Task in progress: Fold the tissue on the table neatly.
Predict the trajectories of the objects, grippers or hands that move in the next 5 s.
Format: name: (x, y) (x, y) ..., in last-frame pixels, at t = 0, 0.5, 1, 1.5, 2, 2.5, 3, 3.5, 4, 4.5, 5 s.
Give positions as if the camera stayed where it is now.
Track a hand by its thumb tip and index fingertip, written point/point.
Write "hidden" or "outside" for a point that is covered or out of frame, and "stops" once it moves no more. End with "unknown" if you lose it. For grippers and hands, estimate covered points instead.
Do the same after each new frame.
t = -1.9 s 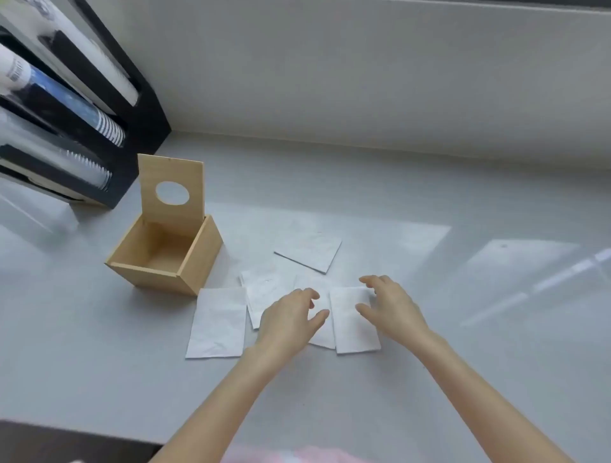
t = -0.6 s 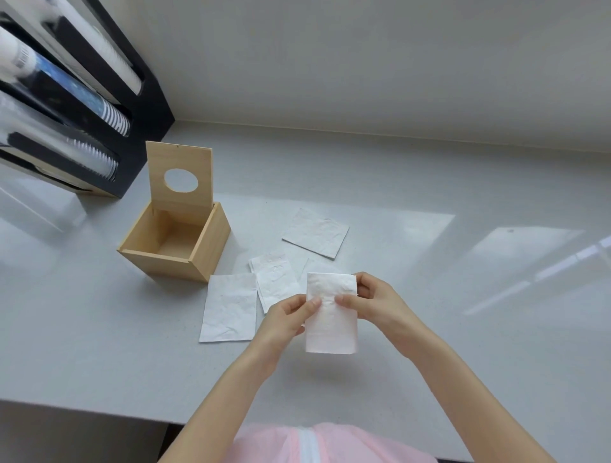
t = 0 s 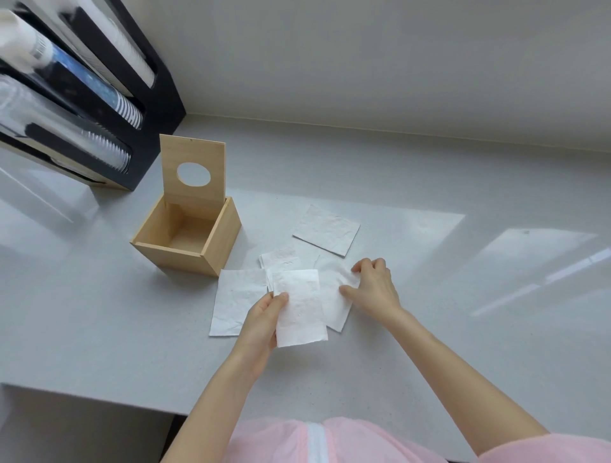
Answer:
white folded tissue: (334, 292) (344, 287) (355, 292) (327, 312) (310, 313) (245, 312) (233, 306) (235, 308) (220, 314) hidden hidden
white folded tissue: (281, 262) (281, 262) (281, 262) (281, 262) (281, 262) (281, 262) (272, 275) (279, 263) (228, 289) (208, 309) (165, 308)
left hand: (288, 293)/(301, 289) (286, 293)/(297, 289) (299, 292)/(314, 285) (303, 285)/(331, 289) (302, 301)/(311, 293) (240, 298)/(249, 292) (231, 294)/(239, 289) (230, 297)/(240, 292) (226, 282)/(248, 283) (225, 303)/(238, 296) (189, 302)/(197, 297)
right hand: (343, 285)/(354, 271) (361, 278)/(364, 266) (362, 262)/(349, 260) (340, 285)/(335, 279) (320, 280)/(318, 277) (292, 275)/(310, 263) (292, 281)/(302, 278) (297, 272)/(301, 269) (259, 296)/(253, 294) (244, 307)/(248, 333) (250, 293)/(263, 290)

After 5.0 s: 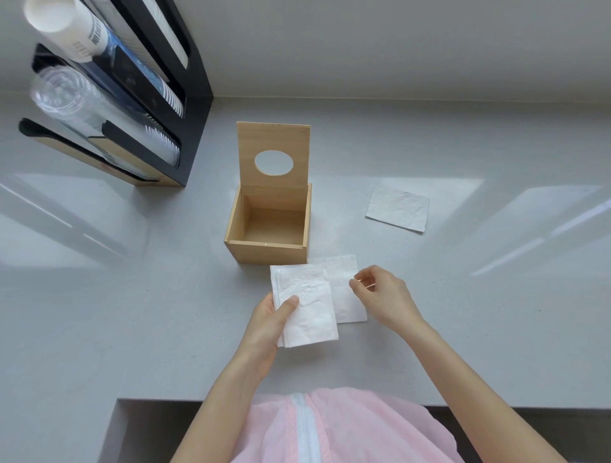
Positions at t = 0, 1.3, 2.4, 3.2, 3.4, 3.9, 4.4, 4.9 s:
white folded tissue: (306, 305) (269, 314) hidden hidden hidden hidden hidden hidden
white folded tissue: (344, 288) (298, 291) (291, 315) (362, 276) (367, 267) (367, 263) (361, 269) (336, 260)
white folded tissue: (398, 208) (398, 208) (398, 208) (398, 208) (398, 208) (393, 204) (408, 210) (369, 268)
left hand: (298, 295)/(304, 289) (269, 294)/(284, 288) (279, 305)/(293, 298) (352, 267)/(360, 259) (356, 258)/(363, 251) (355, 256)/(363, 248) (349, 261)/(356, 254) (342, 257)/(362, 254)
right hand: (350, 279)/(356, 274) (307, 281)/(292, 268) (308, 298)/(316, 291) (415, 217)/(414, 210) (409, 207)/(416, 188) (415, 212)/(414, 203) (403, 224)/(410, 216) (371, 277)/(373, 270)

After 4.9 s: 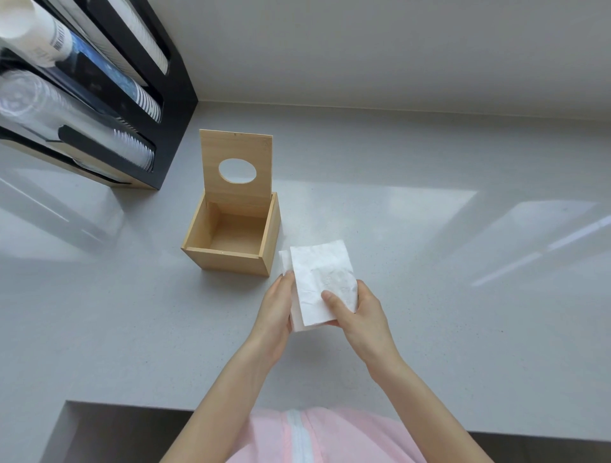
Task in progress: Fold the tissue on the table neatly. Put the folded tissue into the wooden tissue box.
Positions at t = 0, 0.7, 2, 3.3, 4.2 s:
white folded tissue: (324, 282) (317, 289) (252, 286) (236, 224) (242, 240)
left hand: (297, 269)/(319, 267) (306, 281)/(312, 270) (248, 276)/(259, 265) (206, 209)/(204, 207) (212, 226)/(223, 225)
right hand: (323, 290)/(327, 283) (333, 298)/(332, 290) (266, 291)/(267, 294) (265, 200)/(261, 196) (258, 223)/(253, 229)

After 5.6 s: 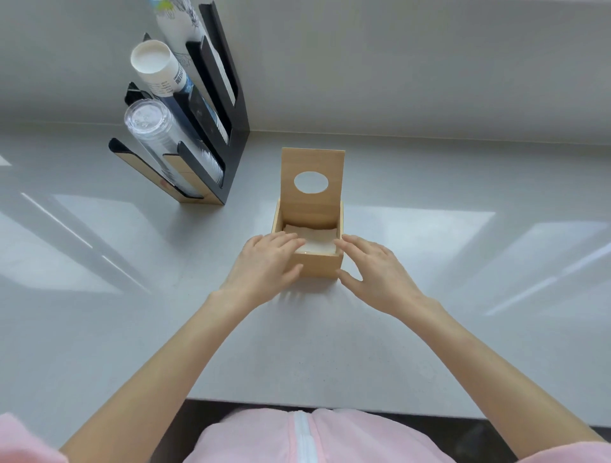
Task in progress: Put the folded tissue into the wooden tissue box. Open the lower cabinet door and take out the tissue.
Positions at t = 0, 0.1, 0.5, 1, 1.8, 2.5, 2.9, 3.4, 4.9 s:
white cabinet door: hidden hidden hidden outside outside outside outside (310, 451) outside
left hand: (301, 260)/(304, 234) (305, 269)/(305, 239) (328, 335)/(314, 292) outside/(322, 405) outside (339, 462)/(323, 418) (354, 446)/(345, 401) (350, 455)/(352, 407) outside
right hand: (337, 267)/(332, 236) (341, 278)/(338, 244) (368, 340)/(367, 288) (396, 461)/(383, 393) outside/(342, 460) (385, 456)/(376, 407) (397, 435)/(386, 396) (406, 446)/(390, 407) outside

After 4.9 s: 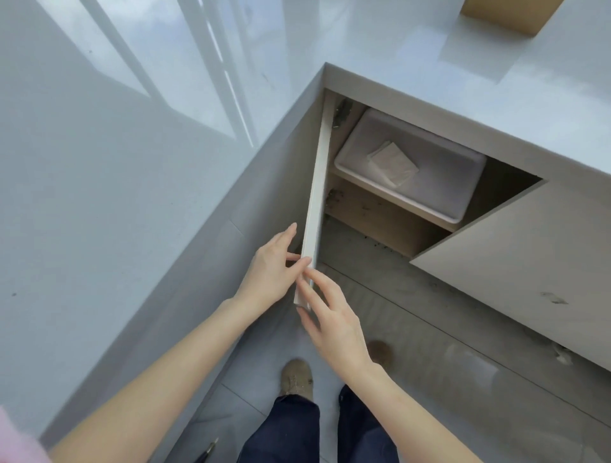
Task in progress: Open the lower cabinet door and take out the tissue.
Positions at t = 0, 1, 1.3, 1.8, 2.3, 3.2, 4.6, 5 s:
white cabinet door: (316, 196) (295, 187) (277, 199) stops
stack of white tissues: (392, 165) (392, 165) (392, 165) (392, 165) (392, 165) (392, 165) (389, 165) (390, 179)
left hand: (303, 256)/(293, 223) (252, 273)/(247, 238) (272, 266)/(265, 230) (343, 240)/(332, 199) (384, 213)/(367, 177) (377, 186)/(370, 159) (379, 164)/(368, 156) (382, 181)/(369, 175)
right hand: (302, 308)/(295, 276) (284, 246)/(259, 221) (306, 246)/(292, 212) (367, 247)/(367, 209) (408, 227)/(411, 190) (407, 200)/(418, 177) (395, 174)/(403, 162) (396, 186)/(399, 175)

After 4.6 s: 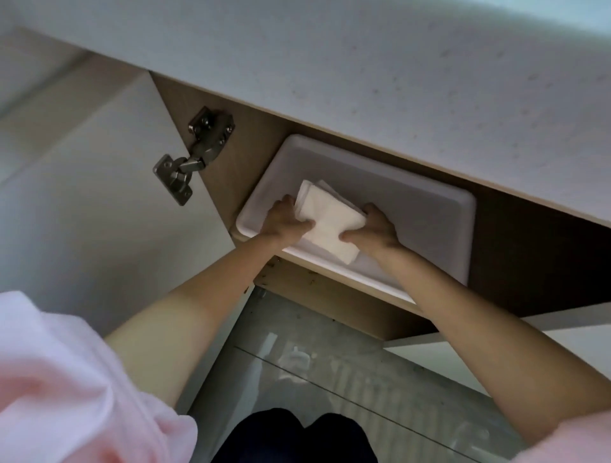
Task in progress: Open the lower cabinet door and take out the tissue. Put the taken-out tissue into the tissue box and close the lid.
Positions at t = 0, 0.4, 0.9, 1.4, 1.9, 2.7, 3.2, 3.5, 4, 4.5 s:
stack of white tissues: (329, 221) (327, 261) (357, 393) hidden hidden hidden hidden hidden outside outside
left hand: (312, 219)/(294, 207) (309, 269)/(287, 249) (286, 369)/(305, 328) unknown
right hand: (340, 234)/(352, 213) (339, 279)/(343, 254) (379, 427)/(349, 338) unknown

